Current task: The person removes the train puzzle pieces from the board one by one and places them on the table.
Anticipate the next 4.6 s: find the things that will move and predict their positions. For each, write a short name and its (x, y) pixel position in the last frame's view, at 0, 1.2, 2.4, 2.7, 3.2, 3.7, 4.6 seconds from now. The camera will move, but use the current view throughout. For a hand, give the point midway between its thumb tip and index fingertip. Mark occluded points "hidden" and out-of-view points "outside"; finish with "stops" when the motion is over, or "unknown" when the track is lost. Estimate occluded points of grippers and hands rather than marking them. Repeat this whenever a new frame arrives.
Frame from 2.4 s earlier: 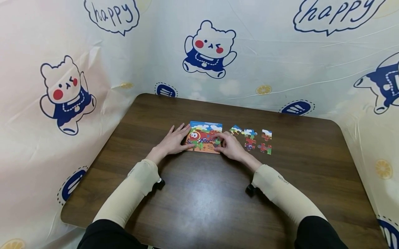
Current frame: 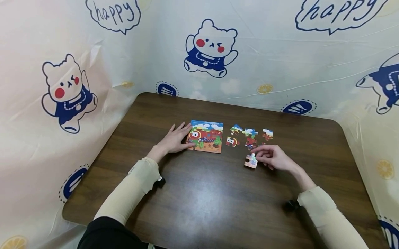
corner puzzle piece with cactus and rocks: (251, 162) (266, 169) hidden hidden hidden (267, 171) (267, 171)
right hand: (249, 156) (263, 165) (217, 141) (207, 142) (204, 144) (201, 143) (207, 140)

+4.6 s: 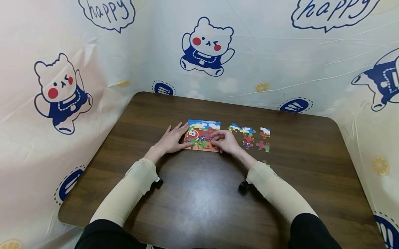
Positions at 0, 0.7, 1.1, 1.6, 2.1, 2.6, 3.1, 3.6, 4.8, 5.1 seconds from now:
edge puzzle piece with cactus and sand: (203, 145) (219, 149) (233, 155) (243, 164) (247, 162) (248, 161) (251, 161) stops
right hand: (204, 140) (220, 146) (234, 152) (245, 161) (247, 161) (246, 159) (245, 149) (223, 139) (192, 141) (192, 142)

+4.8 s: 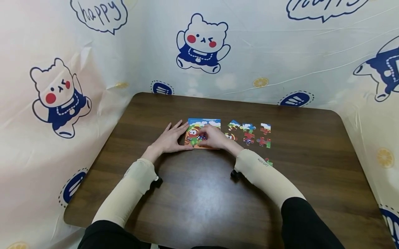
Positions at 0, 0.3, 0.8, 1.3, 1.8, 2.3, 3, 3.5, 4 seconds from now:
corner puzzle piece with green plant: (193, 141) (193, 141) (192, 140) (192, 140) (192, 140) (195, 140) (220, 150) (227, 155) (228, 155)
right hand: (191, 139) (192, 141) (191, 139) (190, 138) (189, 138) (193, 136) (218, 147) (225, 152) (226, 153)

